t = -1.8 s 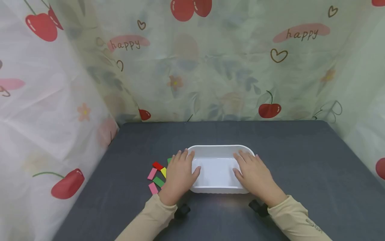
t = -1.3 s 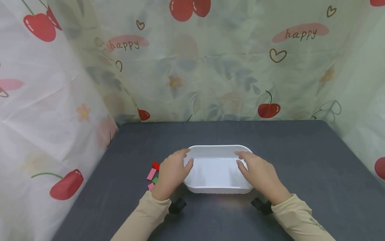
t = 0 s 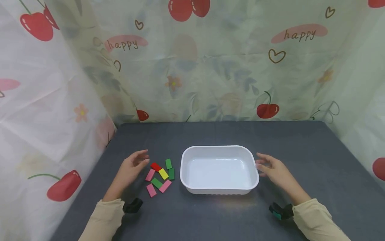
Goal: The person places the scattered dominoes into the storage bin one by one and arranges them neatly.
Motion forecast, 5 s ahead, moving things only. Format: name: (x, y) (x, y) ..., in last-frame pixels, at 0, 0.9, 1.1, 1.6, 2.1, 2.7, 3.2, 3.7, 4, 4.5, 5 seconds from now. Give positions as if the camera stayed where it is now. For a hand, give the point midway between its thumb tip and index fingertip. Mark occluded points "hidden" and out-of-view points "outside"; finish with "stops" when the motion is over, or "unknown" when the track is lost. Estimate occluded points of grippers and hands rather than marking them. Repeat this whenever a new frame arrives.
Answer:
pink domino: (150, 175) (150, 175) (150, 175) (150, 175) (150, 175) (151, 175) (149, 169) (191, 156) (211, 162) (226, 170) (229, 170)
left hand: (150, 154) (151, 171) (152, 172) (153, 172) (153, 172) (153, 172) (152, 167) (191, 156) (211, 162) (224, 170) (226, 170)

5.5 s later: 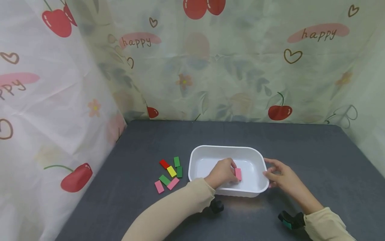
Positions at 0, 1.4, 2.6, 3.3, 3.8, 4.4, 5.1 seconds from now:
pink domino: (238, 174) (238, 175) (251, 175) stops
left hand: (235, 173) (232, 175) (246, 175) (247, 175) (240, 164) (196, 137) (176, 172)

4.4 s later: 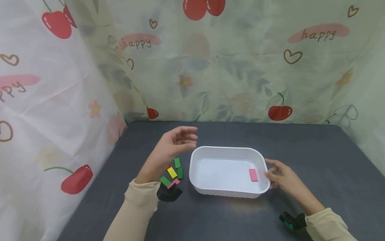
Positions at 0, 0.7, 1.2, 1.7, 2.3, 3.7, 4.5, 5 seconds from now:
pink domino: (174, 183) (174, 183) (174, 186) (175, 186) (176, 186) (220, 164) (227, 171) (226, 174)
left hand: (197, 138) (177, 173) (174, 183) (175, 183) (177, 184) (219, 162) (226, 170) (225, 173)

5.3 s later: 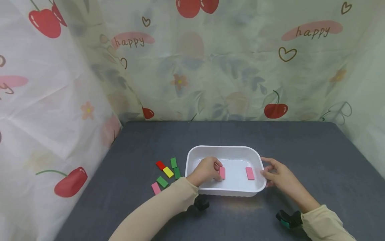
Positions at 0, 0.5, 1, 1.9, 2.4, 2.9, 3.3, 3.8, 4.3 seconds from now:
pink domino: (222, 173) (222, 173) (221, 173) (230, 173) (238, 173) (241, 173) stops
left hand: (221, 172) (220, 172) (218, 170) (226, 174) (234, 175) (236, 174) (237, 175) stops

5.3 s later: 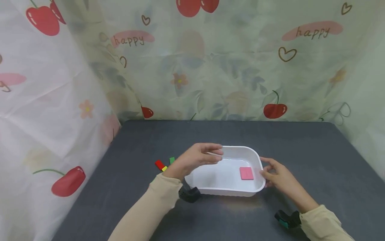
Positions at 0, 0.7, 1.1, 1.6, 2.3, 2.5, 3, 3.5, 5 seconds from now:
pink domino: (155, 188) (155, 188) (156, 189) (155, 188) (154, 178) (162, 167) (203, 157) (219, 166) (221, 173)
left hand: (220, 153) (165, 163) (155, 184) (157, 187) (155, 177) (164, 166) (203, 157) (218, 165) (219, 172)

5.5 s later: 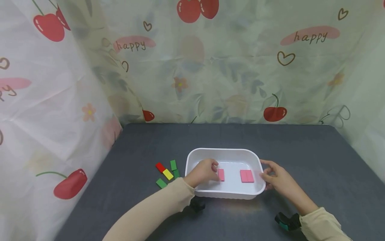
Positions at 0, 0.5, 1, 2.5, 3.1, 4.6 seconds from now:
pink domino: (221, 175) (221, 175) (228, 175) (238, 175) stops
left hand: (218, 172) (216, 174) (224, 175) (233, 177) (232, 173) (160, 166)

